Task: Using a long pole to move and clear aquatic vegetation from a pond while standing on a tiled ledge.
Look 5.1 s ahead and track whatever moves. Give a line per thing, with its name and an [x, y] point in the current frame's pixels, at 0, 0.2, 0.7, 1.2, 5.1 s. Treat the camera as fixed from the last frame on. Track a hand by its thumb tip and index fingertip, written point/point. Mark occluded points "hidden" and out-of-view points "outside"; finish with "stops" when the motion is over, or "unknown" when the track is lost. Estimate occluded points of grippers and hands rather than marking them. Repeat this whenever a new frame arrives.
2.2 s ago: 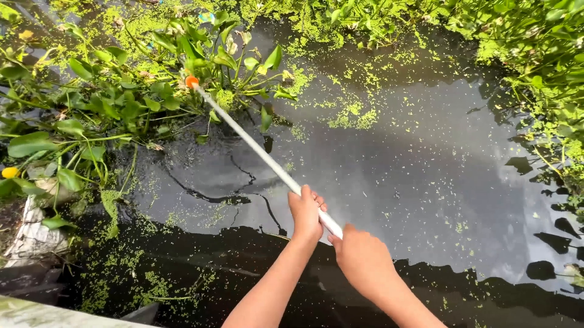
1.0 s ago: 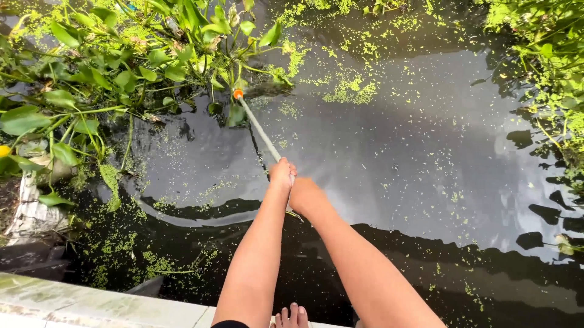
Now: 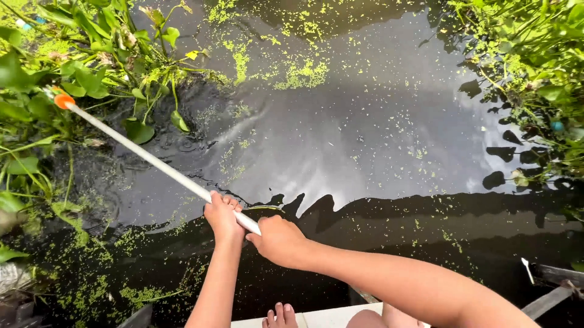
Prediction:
long white pole with orange ends: [162, 167] [176, 111] [233, 153] [186, 173] [544, 284]
clump of floating water hyacinth: [128, 59] [140, 64] [140, 64] [69, 95] [176, 80]
left hand: [214, 192]/[220, 198] [247, 170]/[248, 172] [251, 184]/[253, 186] [220, 192]/[228, 195] unknown
right hand: [253, 236]/[266, 239] [276, 224]/[292, 229] [250, 226]/[256, 226] [240, 241]/[242, 238] outside/[366, 319]

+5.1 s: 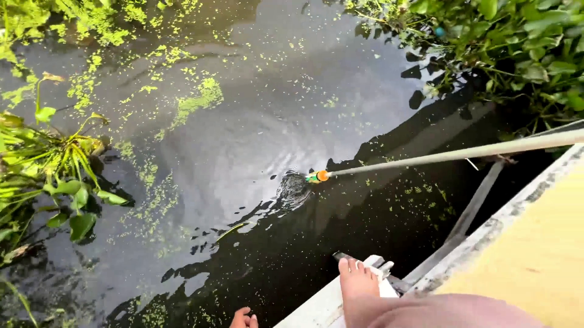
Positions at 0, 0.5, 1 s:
long white pole with orange ends: [456, 155] [557, 46] [481, 122]
right hand: [352, 303]/[347, 264] [344, 300]/[342, 267] [497, 162]/[506, 164]

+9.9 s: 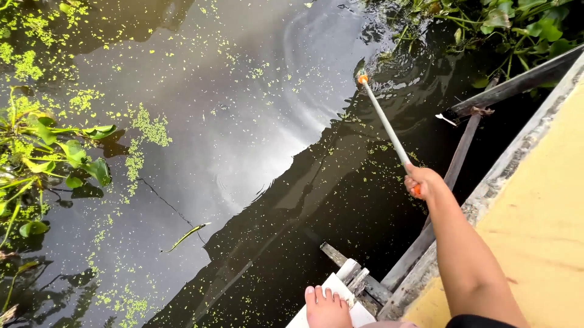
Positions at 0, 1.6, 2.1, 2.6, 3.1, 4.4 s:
long white pole with orange ends: [389, 130] [418, 126] [429, 98] [423, 106] [427, 107] [430, 105]
left hand: [310, 289]/[325, 283] [326, 293]/[340, 292] [333, 290]/[345, 278] [340, 287]/[352, 276] [345, 297]/[355, 282] [358, 297]/[364, 281]
right hand: [405, 164]/[408, 178] [424, 177]/[416, 192] [429, 137]/[430, 146] [431, 141]/[429, 148] [438, 144]/[443, 155] [436, 147]/[440, 152]

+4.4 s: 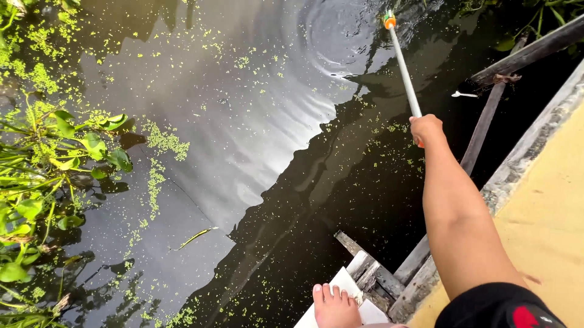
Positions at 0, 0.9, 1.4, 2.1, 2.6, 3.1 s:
long white pole with orange ends: [405, 77] [388, 92] [432, 70] [419, 82] [410, 102] [454, 74]
left hand: [316, 289]/[327, 272] [324, 288]/[337, 278] [330, 286]/[343, 288] [336, 288]/[345, 271] [339, 288]/[353, 289] [348, 284]/[363, 281]
right hand: [413, 125]/[419, 130] [410, 138]/[416, 148] [435, 128]/[431, 147] [432, 135]/[430, 125] [427, 141]/[428, 155] [457, 128]/[453, 146]

